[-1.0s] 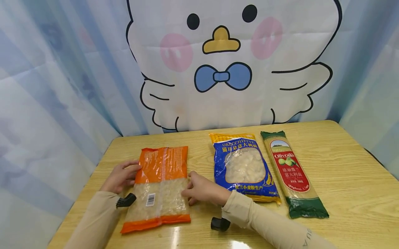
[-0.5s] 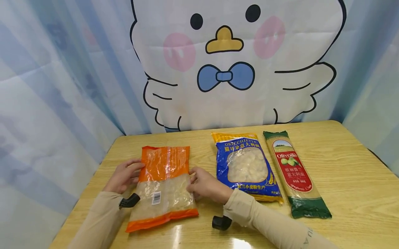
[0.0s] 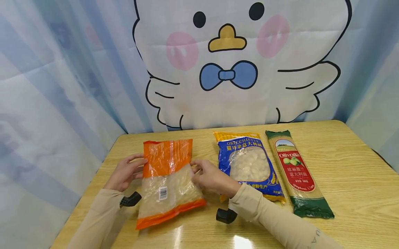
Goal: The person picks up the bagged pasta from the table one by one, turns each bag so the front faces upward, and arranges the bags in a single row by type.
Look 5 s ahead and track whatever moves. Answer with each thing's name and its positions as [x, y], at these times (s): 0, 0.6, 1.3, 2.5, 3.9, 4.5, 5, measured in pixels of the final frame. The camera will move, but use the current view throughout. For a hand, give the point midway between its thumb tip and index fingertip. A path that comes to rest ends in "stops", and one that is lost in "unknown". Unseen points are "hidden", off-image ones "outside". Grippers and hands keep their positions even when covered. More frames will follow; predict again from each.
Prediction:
orange and clear pasta bag: [170, 181] [175, 179] [186, 174] [195, 180] [186, 159] [178, 146] [178, 146]
left hand: [149, 155] [155, 156] [169, 156] [196, 138] [182, 125] [171, 112] [161, 116]
right hand: [192, 172] [191, 164] [194, 151] [190, 155] [196, 152] [190, 150] [196, 150]

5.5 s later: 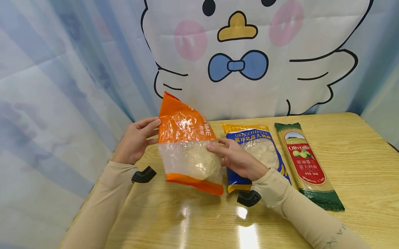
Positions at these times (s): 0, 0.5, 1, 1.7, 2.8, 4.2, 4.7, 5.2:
orange and clear pasta bag: [190, 146] [193, 156] [193, 163] [193, 166] [189, 168] [183, 174] stops
left hand: [164, 121] [170, 131] [170, 136] [169, 142] [168, 144] [166, 150] [159, 148] [167, 145]
right hand: [209, 143] [207, 147] [207, 152] [206, 153] [206, 155] [204, 162] [207, 160] [214, 151]

